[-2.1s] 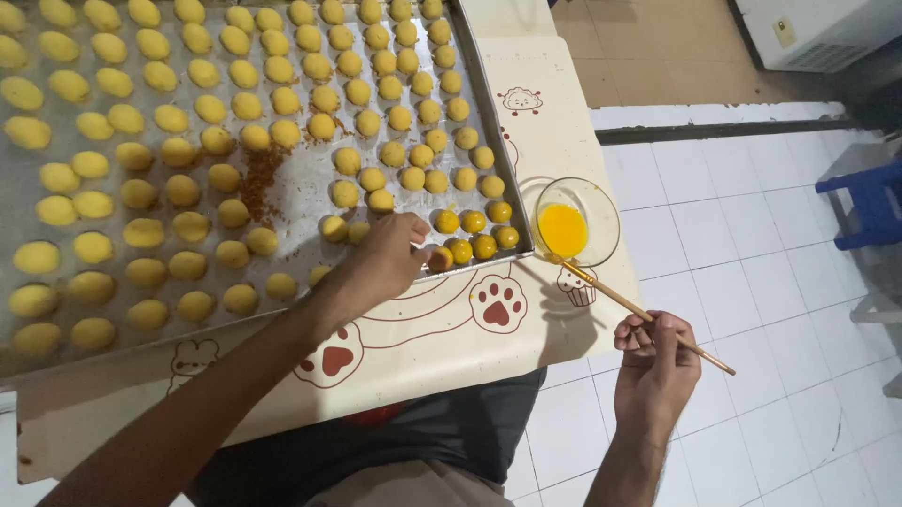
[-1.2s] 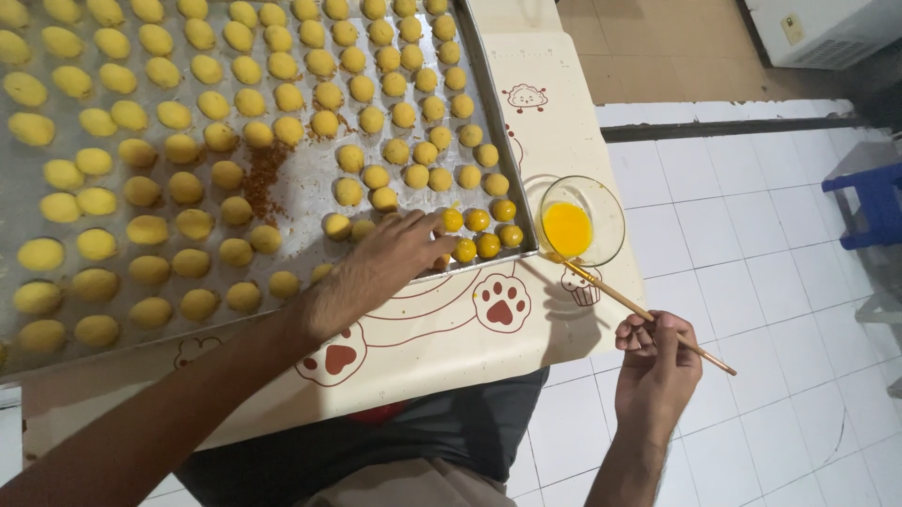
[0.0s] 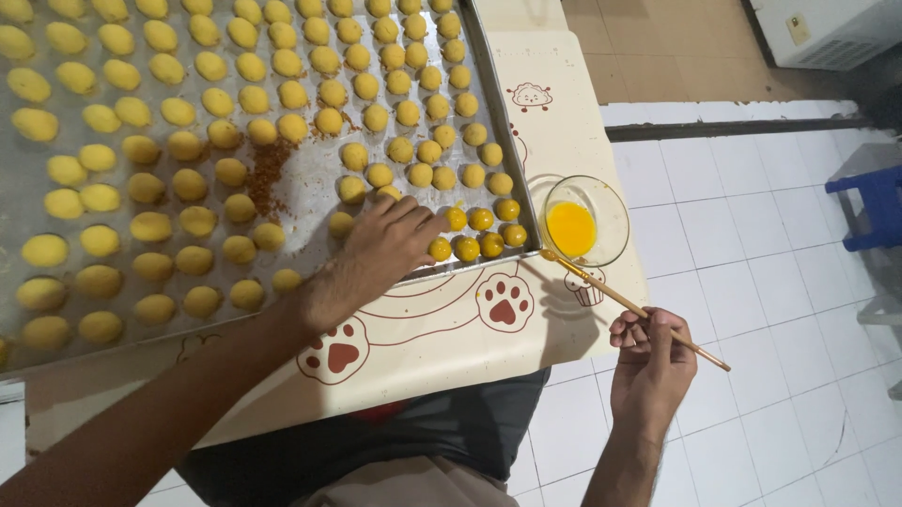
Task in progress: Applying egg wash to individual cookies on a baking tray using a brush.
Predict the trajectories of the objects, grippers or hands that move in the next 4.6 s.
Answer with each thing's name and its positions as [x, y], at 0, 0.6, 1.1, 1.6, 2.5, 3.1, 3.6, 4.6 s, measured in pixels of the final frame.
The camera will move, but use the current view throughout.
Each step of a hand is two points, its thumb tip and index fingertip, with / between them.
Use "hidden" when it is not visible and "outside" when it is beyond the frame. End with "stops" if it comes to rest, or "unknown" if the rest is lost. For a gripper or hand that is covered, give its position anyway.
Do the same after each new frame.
wooden pastry brush: [638, 311] [639, 312] [658, 307] [664, 292] [534, 239] [545, 239] [676, 270] [663, 282]
unglazed round cookie: hidden hidden [388, 253] [388, 253] [388, 253] [388, 253] [367, 243] [361, 265]
left hand: [432, 258]/[446, 213] [399, 227]/[445, 224] [376, 256]/[367, 231] [390, 275]/[380, 236] [386, 263]/[379, 234] [383, 265]/[379, 239] [367, 265]/[358, 237] [315, 223]/[298, 188]
right hand: [661, 314]/[646, 317] [660, 314]/[647, 319] [678, 307]/[668, 308] [678, 286]/[671, 290] [527, 233]/[524, 232] [539, 230]/[538, 231] [689, 265]/[684, 269] [677, 284]/[674, 280]

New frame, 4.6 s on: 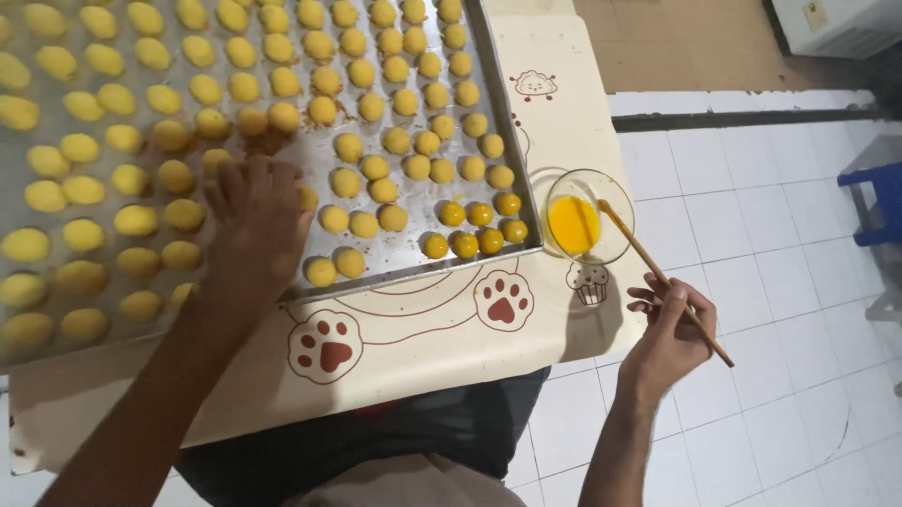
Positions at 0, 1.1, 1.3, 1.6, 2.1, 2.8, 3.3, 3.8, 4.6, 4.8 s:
wooden pastry brush: [665, 283] [622, 269] [625, 271] [601, 269] [589, 257] [601, 241] [601, 243] [608, 242] [643, 241] [681, 274]
left hand: [305, 218]/[286, 183] [321, 277]/[305, 240] [314, 276]/[299, 243] [311, 279]/[290, 252] [303, 288]/[283, 258] [288, 294]/[269, 268] [290, 291]/[272, 265] [292, 294]/[274, 267] [313, 269]/[311, 245] [411, 184]/[455, 164]
right hand: [679, 285]/[676, 281] [641, 262]/[631, 274] [642, 264]/[631, 277] [607, 264]/[603, 273] [594, 252]/[590, 255] [598, 234]/[594, 240] [603, 237]/[597, 239] [607, 235]/[603, 237] [634, 231]/[634, 233] [688, 261]/[686, 267]

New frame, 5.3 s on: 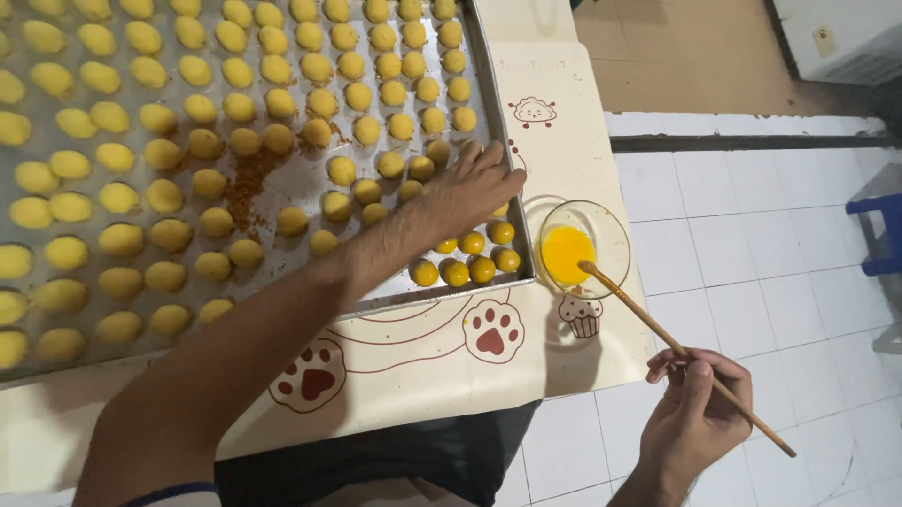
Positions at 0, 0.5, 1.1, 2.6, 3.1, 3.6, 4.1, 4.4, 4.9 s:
wooden pastry brush: [686, 358] [688, 353] [677, 361] [670, 350] [676, 354] [679, 355] [670, 343] [670, 340] [663, 338]
unglazed round cookie: [444, 187] [381, 165] [312, 178] stops
unglazed round cookie: [467, 195] [467, 195] [467, 195] [467, 195] [467, 195] [446, 194] [377, 275] [376, 286] [372, 288]
left hand: [470, 190]/[512, 180] [381, 191]/[381, 154] [315, 191]/[303, 173] [443, 202]/[440, 173] [442, 180]/[456, 158] [450, 213]/[456, 178] [380, 291]/[386, 252] [377, 294]/[387, 265] [423, 204]/[478, 186]
right hand: [703, 359]/[694, 360] [699, 353]/[692, 354] [691, 360]/[683, 361] [682, 349]/[674, 344] [690, 354]/[681, 349] [695, 354]/[683, 350] [681, 342]/[673, 341] [681, 337]/[672, 335] [675, 339]/[666, 335]

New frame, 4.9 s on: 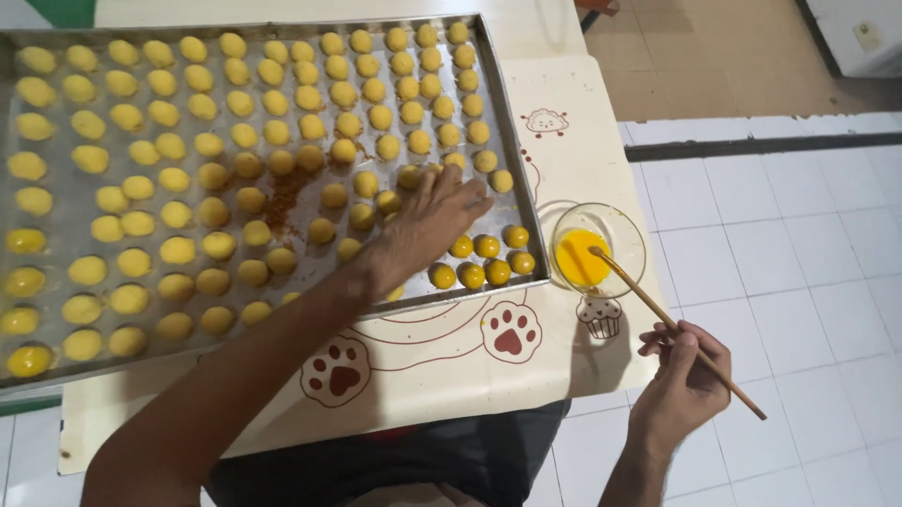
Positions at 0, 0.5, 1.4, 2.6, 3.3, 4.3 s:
wooden pastry brush: [678, 332] [683, 343] [693, 344] [565, 269] [634, 283] [612, 286]
left hand: [439, 211]/[490, 192] [470, 209]/[516, 202] [448, 182]/[465, 183] [391, 259]/[414, 231] [374, 262]/[385, 235] [440, 286]/[432, 257]
right hand: [690, 333]/[681, 329] [698, 343]/[686, 339] [705, 342]/[697, 338] [566, 256]/[556, 260] [646, 271]/[634, 275] [623, 282]/[620, 282]

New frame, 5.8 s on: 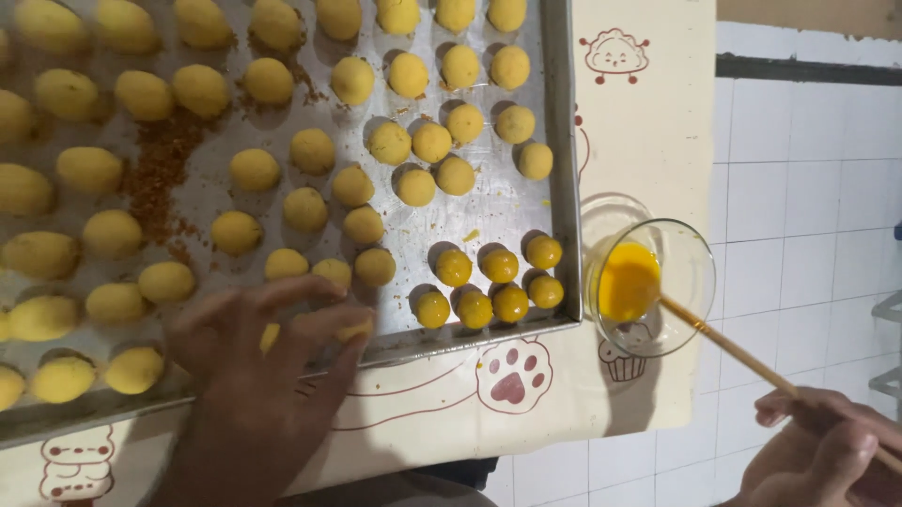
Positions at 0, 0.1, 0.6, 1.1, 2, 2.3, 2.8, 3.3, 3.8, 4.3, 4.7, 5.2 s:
wooden pastry brush: [796, 394] [806, 394] [794, 403] [766, 408] [726, 427] [730, 429] [751, 427] [743, 421] [736, 415] [737, 409] [741, 417] [743, 414]
unglazed round cookie: [374, 266] [374, 266] [374, 266] [374, 266] [402, 259] [411, 256] [504, 260] [443, 283] [292, 319] hidden hidden hidden
left hand: [364, 334]/[359, 320] [343, 334]/[338, 316] [300, 345]/[285, 315] [274, 343]/[259, 338] [403, 238]/[369, 239] [430, 260]/[387, 223] [512, 286]/[490, 211] [465, 303]/[460, 253] [336, 328]/[303, 280] [403, 293]/[385, 273] [383, 245]/[368, 229] [315, 287]/[383, 257]
right hand: [863, 439]/[809, 406] [849, 414]/[822, 403] [804, 389]/[790, 380] [763, 403]/[767, 392] [726, 437]/[732, 413] [732, 438]/[735, 416] [755, 427]/[757, 415] [748, 425]/[743, 414] [740, 418]/[738, 406] [743, 412]/[733, 401] [749, 422]/[739, 411] [754, 421]/[743, 412]

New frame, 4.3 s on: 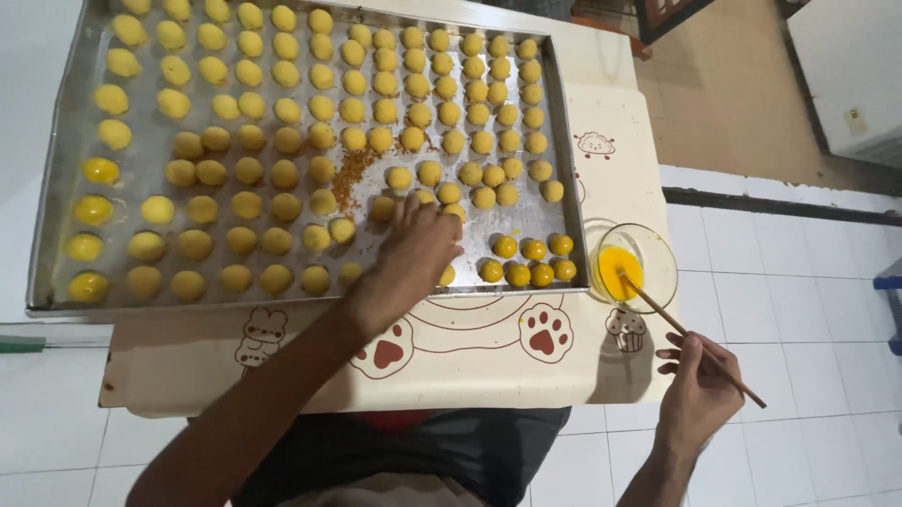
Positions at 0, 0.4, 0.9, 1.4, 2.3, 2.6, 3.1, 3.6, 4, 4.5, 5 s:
wooden pastry brush: [692, 339] [695, 342] [697, 343] [697, 343] [700, 345] [700, 343] [710, 339] [707, 328] [707, 326] [715, 324] [720, 319]
unglazed round cookie: hidden hidden hidden hidden [462, 241] [455, 254] [455, 254] [455, 254] [454, 256] [454, 258] [458, 234]
left hand: [464, 258]/[453, 246] [450, 236]/[441, 226] [406, 256]/[448, 243] [429, 255]/[425, 256] [433, 244]/[464, 227] [429, 256]/[456, 243] [332, 162]/[345, 175] [458, 243]/[455, 227] [458, 258]/[450, 247] [460, 272]/[447, 248] [466, 228]/[461, 228]
right hand: [695, 338]/[690, 337] [699, 342]/[694, 340] [704, 344]/[698, 344] [703, 345]/[697, 344] [707, 346]/[704, 344] [707, 347]/[703, 344] [717, 340]/[714, 338] [712, 320]/[705, 328] [710, 317]/[701, 322] [721, 318]/[716, 320] [724, 313]/[720, 309]

